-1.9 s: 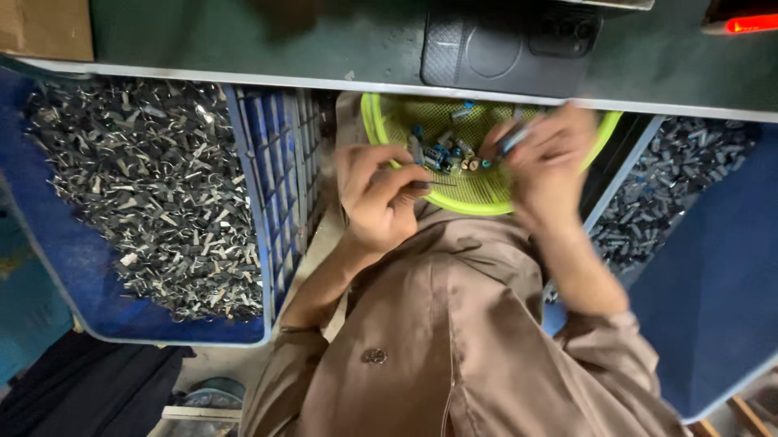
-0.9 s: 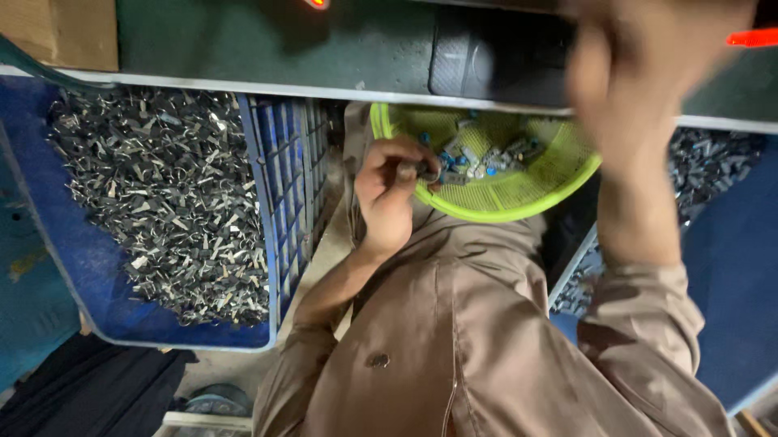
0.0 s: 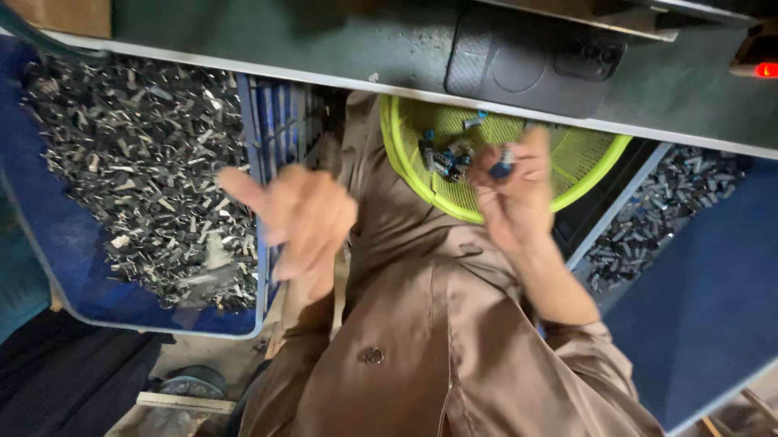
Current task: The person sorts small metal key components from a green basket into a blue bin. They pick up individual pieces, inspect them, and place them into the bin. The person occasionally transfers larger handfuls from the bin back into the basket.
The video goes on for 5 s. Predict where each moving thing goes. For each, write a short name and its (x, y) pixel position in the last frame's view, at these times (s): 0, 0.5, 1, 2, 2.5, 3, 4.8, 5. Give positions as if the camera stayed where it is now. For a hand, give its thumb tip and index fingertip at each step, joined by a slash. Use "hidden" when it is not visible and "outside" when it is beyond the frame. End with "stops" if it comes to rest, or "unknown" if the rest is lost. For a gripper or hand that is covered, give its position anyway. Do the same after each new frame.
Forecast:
grey lock cylinder with blue end: hidden hidden hidden (510, 182) (620, 29) hidden hidden hidden
left hand: (356, 225)/(362, 204) (461, 161)/(473, 140) (509, 133)/(522, 117) (481, 190)/(494, 182) (430, 173)/(437, 174) (412, 172)/(429, 183) (551, 123)/(540, 98) (524, 187)/(542, 136)

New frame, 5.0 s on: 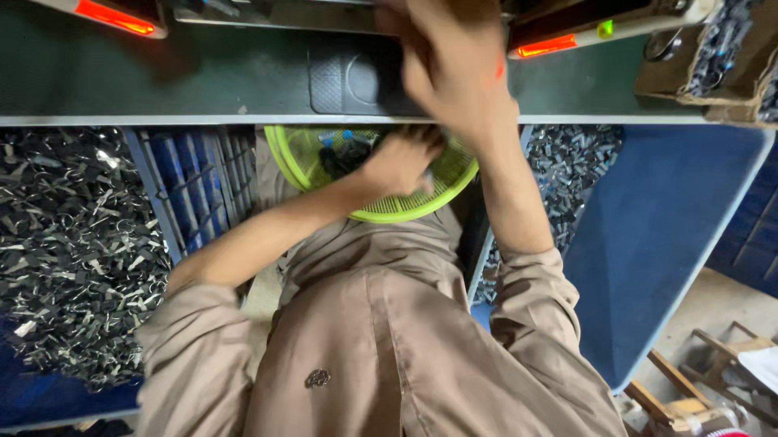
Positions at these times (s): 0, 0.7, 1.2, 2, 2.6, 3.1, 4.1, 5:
grey lock cylinder with blue end: hidden hidden hidden hidden (406, 169) (394, 182) hidden hidden
left hand: (437, 189)/(442, 141) (387, 198)/(379, 195) (384, 180)/(381, 173) (343, 149)/(348, 136) (374, 181)/(367, 154) (376, 189)/(373, 180) (312, 197)/(336, 208) (344, 189)/(335, 179)
right hand: (429, 74)/(410, 59) (422, 152)/(417, 128) (401, 182)/(413, 168) (375, 158)/(366, 130) (394, 171)/(405, 162) (402, 181)/(418, 172) outside (379, 172)/(403, 159)

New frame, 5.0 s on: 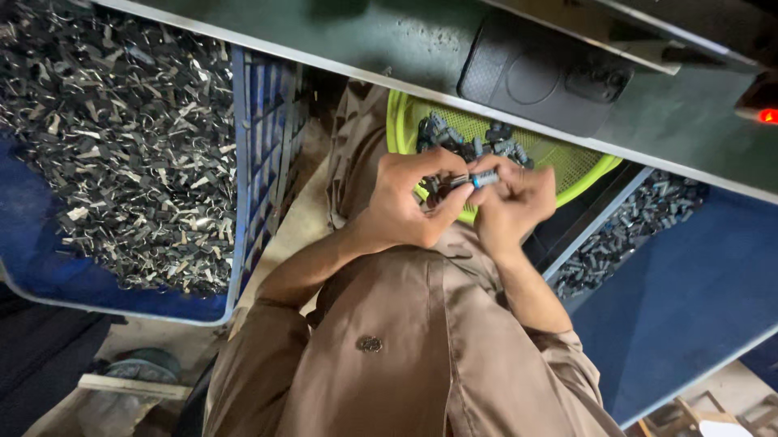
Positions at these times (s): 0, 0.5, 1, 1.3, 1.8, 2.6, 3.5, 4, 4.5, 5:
grey lock cylinder with blue end: hidden hidden hidden (499, 176) (484, 178) (582, 107) hidden hidden hidden hidden
left hand: (460, 189)/(457, 176) (446, 173)/(447, 159) (453, 147)/(451, 148) (459, 191)/(475, 184) (462, 177)/(461, 165) (435, 180)/(434, 170) (441, 185)/(432, 160) (458, 185)/(459, 176) (446, 177)/(438, 165) (454, 153)/(461, 145)

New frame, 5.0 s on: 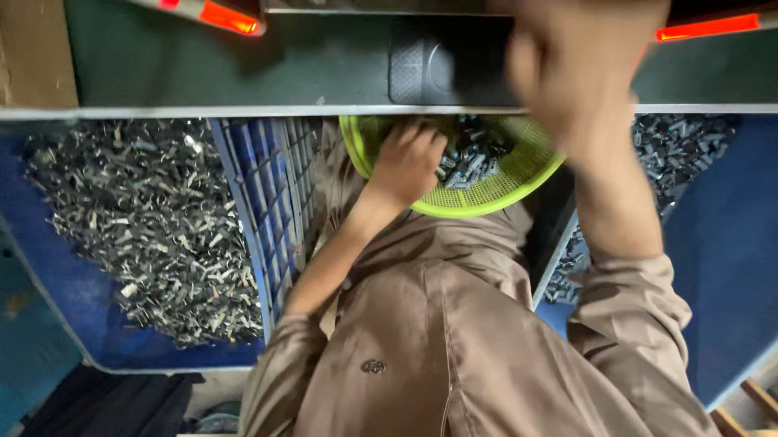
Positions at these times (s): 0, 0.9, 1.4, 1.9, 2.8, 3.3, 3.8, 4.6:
left hand: (434, 155)/(439, 146) (407, 198)/(416, 189) (446, 189)/(444, 180) (462, 182)/(456, 180) (415, 185)/(421, 171) (426, 176)/(422, 161) (479, 123)/(494, 96) (461, 181)/(455, 158)
right hand: (527, 33)/(513, 21) (451, 157)/(462, 151) outside outside (448, 161)/(470, 144) unknown

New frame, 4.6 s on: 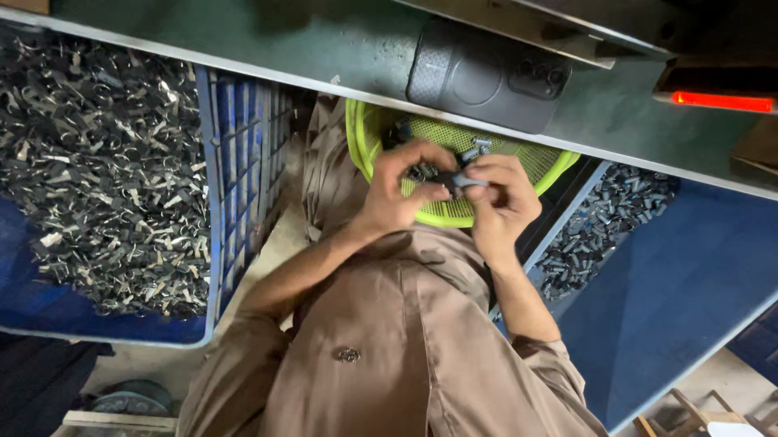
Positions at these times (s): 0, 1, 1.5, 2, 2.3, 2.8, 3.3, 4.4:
grey lock cylinder with blue end: (468, 181) (600, 66) hidden hidden hidden hidden hidden hidden
left hand: (449, 191)/(449, 168) (403, 176)/(418, 186) (390, 176)/(408, 194) (433, 184)/(427, 174) (414, 199)/(411, 191) (412, 144)/(413, 129) (411, 168)/(431, 141) (254, 163)/(262, 131)
right hand: (469, 181)/(476, 174) (616, 58)/(645, 72) (602, 37)/(610, 19) (458, 189)/(486, 176) (456, 165)/(477, 167) outside (569, 90)/(567, 79) (449, 172)/(452, 159)

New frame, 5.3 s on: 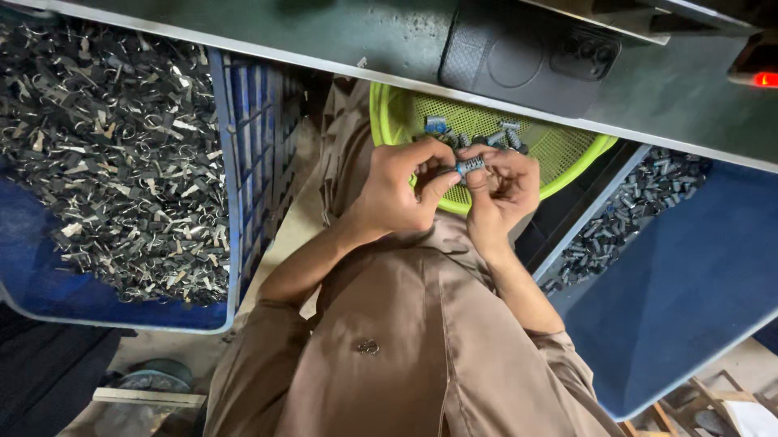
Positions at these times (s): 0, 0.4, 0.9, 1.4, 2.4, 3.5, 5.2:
left hand: (453, 173)/(448, 164) (433, 186)/(444, 172) (424, 174)/(425, 165) (425, 170)/(429, 161) (458, 180)/(468, 171) (405, 170)/(405, 180) (508, 154)/(514, 141)

